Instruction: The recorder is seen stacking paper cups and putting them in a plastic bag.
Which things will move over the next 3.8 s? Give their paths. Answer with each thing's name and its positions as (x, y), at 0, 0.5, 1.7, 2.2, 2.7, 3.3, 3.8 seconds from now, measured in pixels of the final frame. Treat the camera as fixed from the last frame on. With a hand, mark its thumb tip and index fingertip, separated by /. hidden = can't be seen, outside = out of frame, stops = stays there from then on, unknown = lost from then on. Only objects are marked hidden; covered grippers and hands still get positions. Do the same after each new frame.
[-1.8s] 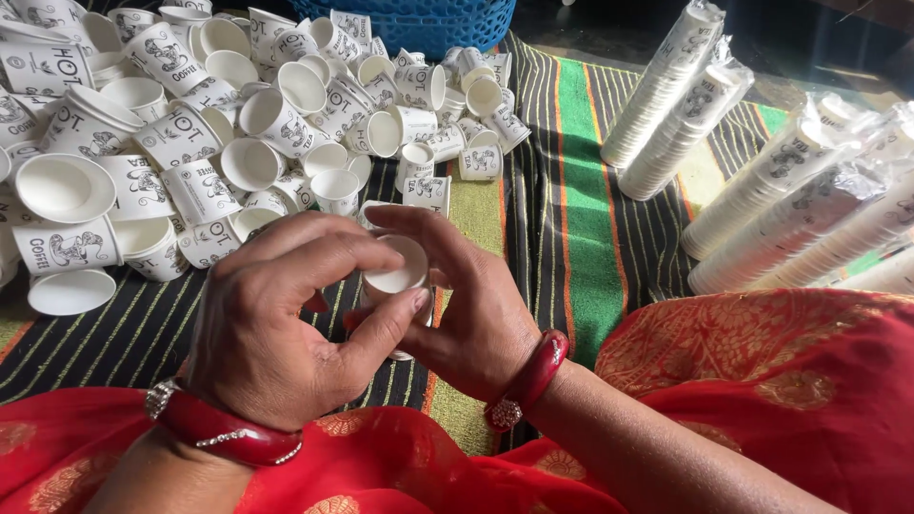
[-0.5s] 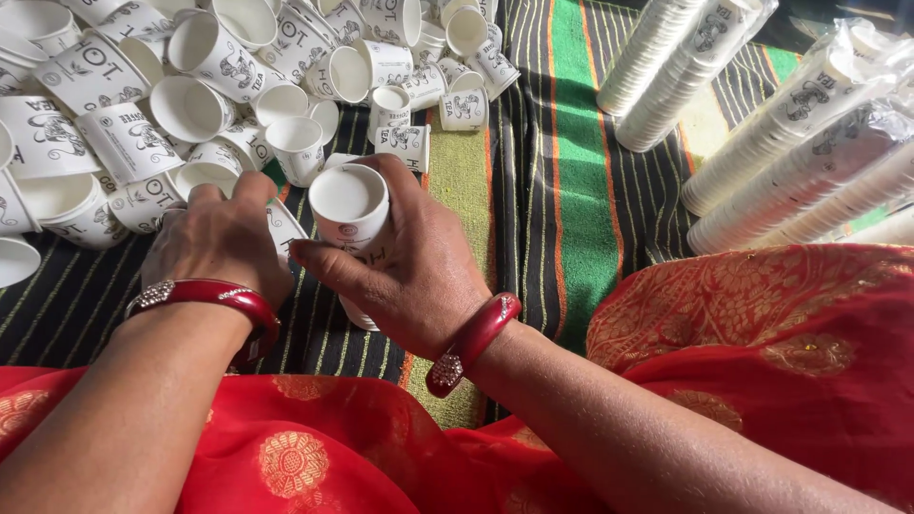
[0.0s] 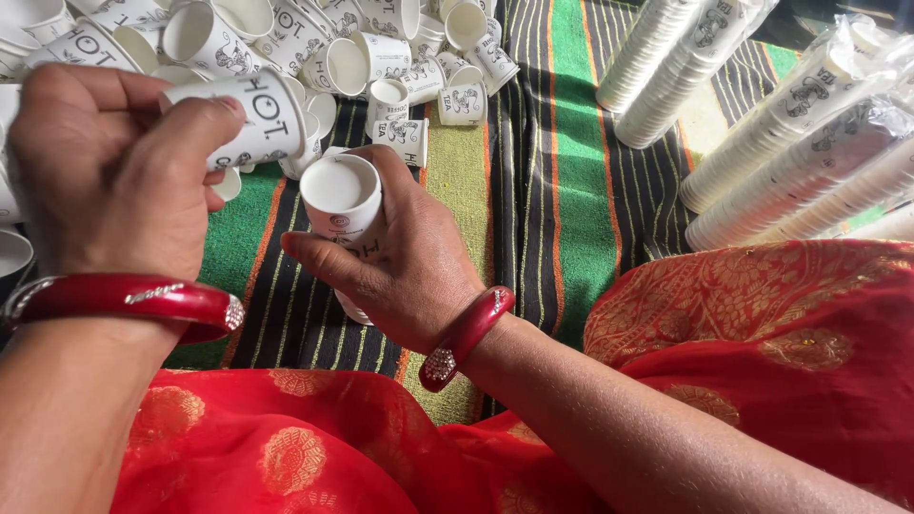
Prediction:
white printed paper cup: (240, 120) (303, 120) (344, 191) (347, 198) (347, 197) (371, 212) hidden
white printed paper cup: hidden hidden hidden (35, 25) (92, 51) (300, 142) (347, 173)
left hand: (221, 98)/(151, 84) (318, 107)/(272, 40) unknown
right hand: (284, 251)/(334, 169) (297, 246)/(337, 167) (274, 240)/(327, 177) (283, 247)/(331, 183) (284, 247)/(330, 182) (305, 240)/(347, 185) (312, 249)/(348, 172)

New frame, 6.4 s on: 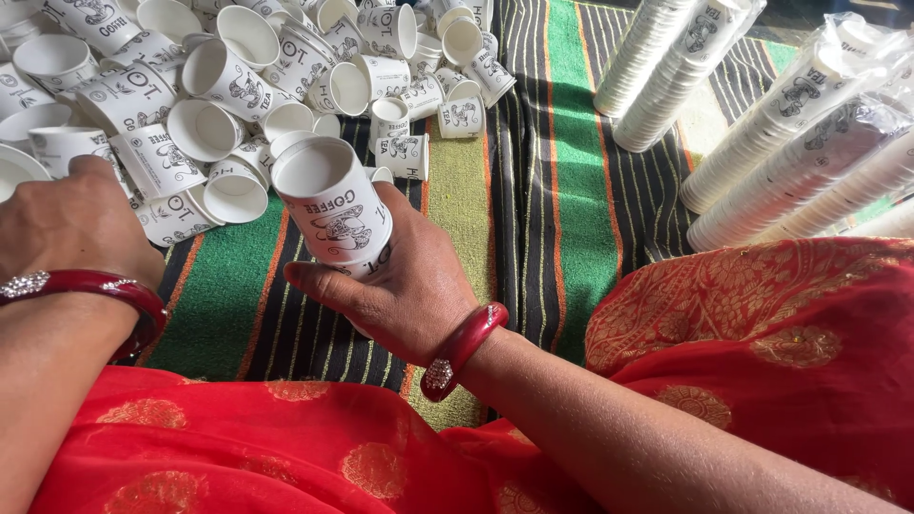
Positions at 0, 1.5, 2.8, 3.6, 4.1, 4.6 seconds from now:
white printed paper cup: (331, 200) (350, 202) (344, 213) hidden hidden hidden
white printed paper cup: (74, 154) (175, 172) (194, 126) (320, 215) (337, 211) (333, 213)
white printed paper cup: hidden hidden (1, 333) (1, 333) (1, 333) (66, 280)
left hand: (163, 258)/(78, 199) (223, 216)/(126, 134) (286, 219)/(131, 154) (371, 241)/(317, 193) unknown
right hand: (288, 281)/(334, 210) (302, 276)/(345, 210) (296, 284)/(341, 218) (288, 279)/(338, 194) (289, 265)/(336, 190) (284, 265)/(332, 197)

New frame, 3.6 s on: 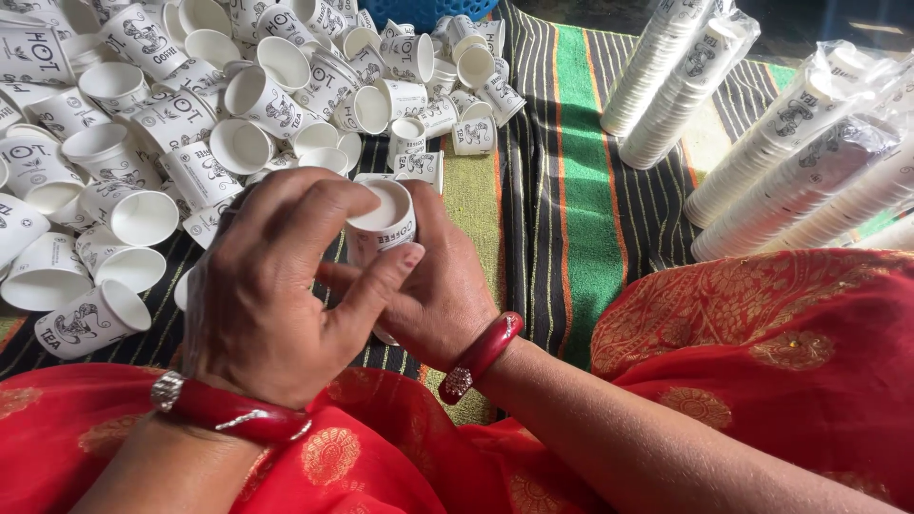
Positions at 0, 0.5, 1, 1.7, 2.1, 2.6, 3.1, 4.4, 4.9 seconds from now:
stack of nested paper cups: (383, 263) (384, 259) (379, 259) (384, 258) (386, 264) (387, 267) (385, 266) (366, 254) (365, 253)
white printed paper cup: (381, 220) (380, 217) (374, 220) (384, 238) hidden hidden hidden hidden hidden
white printed paper cup: (91, 320) (91, 320) (150, 274) (341, 160) (375, 193) (384, 201) (383, 202) (378, 213) (377, 210)
right hand: (326, 281)/(372, 203) (328, 269)/(369, 200) (324, 268)/(365, 206) (332, 271)/(369, 209) (335, 267)/(372, 206) (341, 258)/(374, 199) (339, 264)/(383, 195) (312, 264)/(359, 201) (312, 266)/(359, 198)

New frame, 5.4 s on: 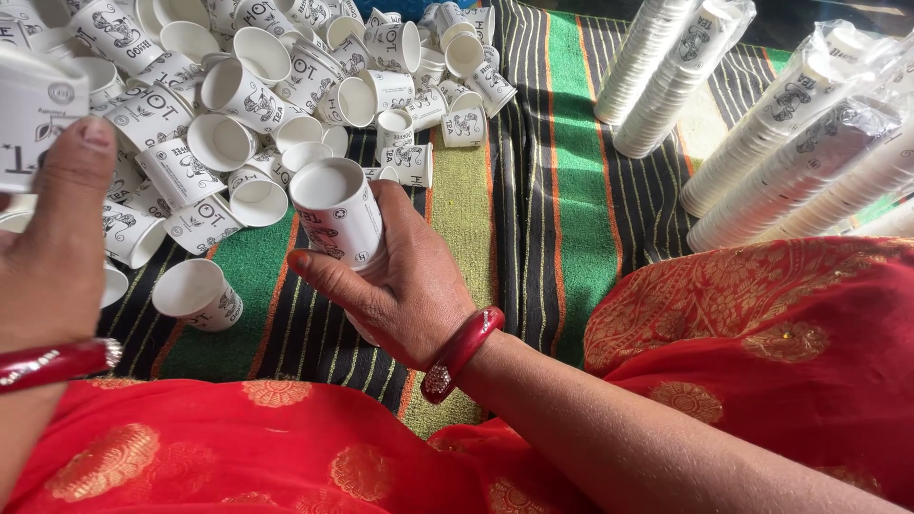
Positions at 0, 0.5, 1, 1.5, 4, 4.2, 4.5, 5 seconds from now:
white printed paper cup: (338, 213) (341, 232) hidden hidden hidden hidden hidden hidden
white printed paper cup: (34, 121) (249, 167) (271, 177) (267, 169) (330, 205) (334, 205) stops
white printed paper cup: hidden hidden hidden hidden hidden (72, 177) (174, 188) (255, 167)
left hand: (109, 157)/(104, 185) (280, 217)/(173, 149) (338, 221)/(218, 151) (331, 209)/(208, 143) unknown
right hand: (293, 268)/(341, 197) (293, 279)/(342, 204) (299, 273)/(344, 208) (299, 275)/(343, 205) (269, 258)/(331, 201) (275, 259)/(335, 207) (290, 262)/(335, 203) (288, 263)/(339, 202)

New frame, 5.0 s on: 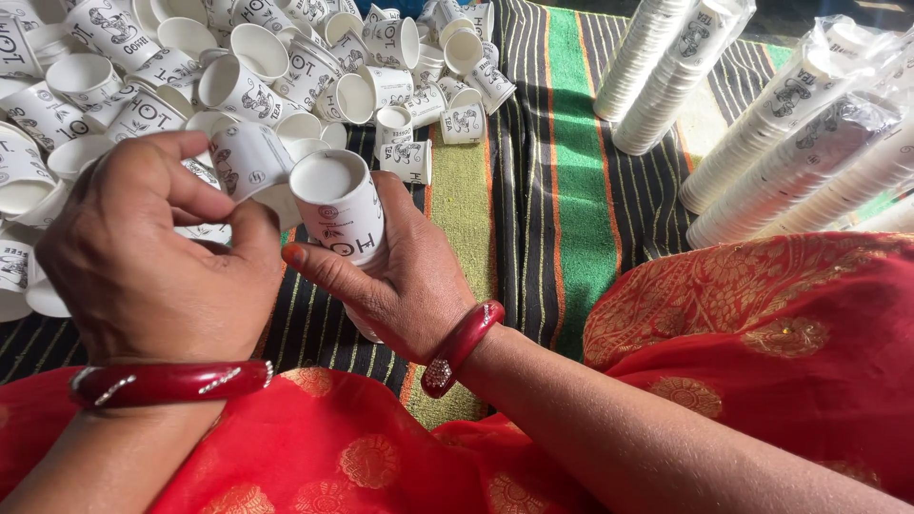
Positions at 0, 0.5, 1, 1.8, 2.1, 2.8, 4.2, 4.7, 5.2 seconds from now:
white printed paper cup: (340, 206) (338, 207) (343, 207) (353, 228) hidden hidden hidden hidden hidden
white printed paper cup: (254, 166) (255, 135) (261, 140) (318, 156) (348, 195) (335, 192) (331, 194) (358, 228) hidden
white printed paper cup: hidden hidden hidden hidden hidden (214, 280) (139, 116) (295, 154) (338, 188)
left hand: (238, 203)/(200, 200) (268, 186)/(174, 148) (305, 195)/(183, 96) (303, 229)/(273, 121) (323, 242)/(334, 162) (206, 286)/(182, 265) (234, 196)/(121, 121) (344, 202)/(241, 118) (349, 213)/(313, 166)
right hand: (288, 263)/(339, 200) (291, 266)/(338, 196) (301, 264)/(344, 189) (311, 253)/(353, 197) (315, 257)/(353, 190) (294, 268)/(341, 207) (288, 275)/(336, 218) (303, 265)/(344, 208) (303, 266)/(345, 200)

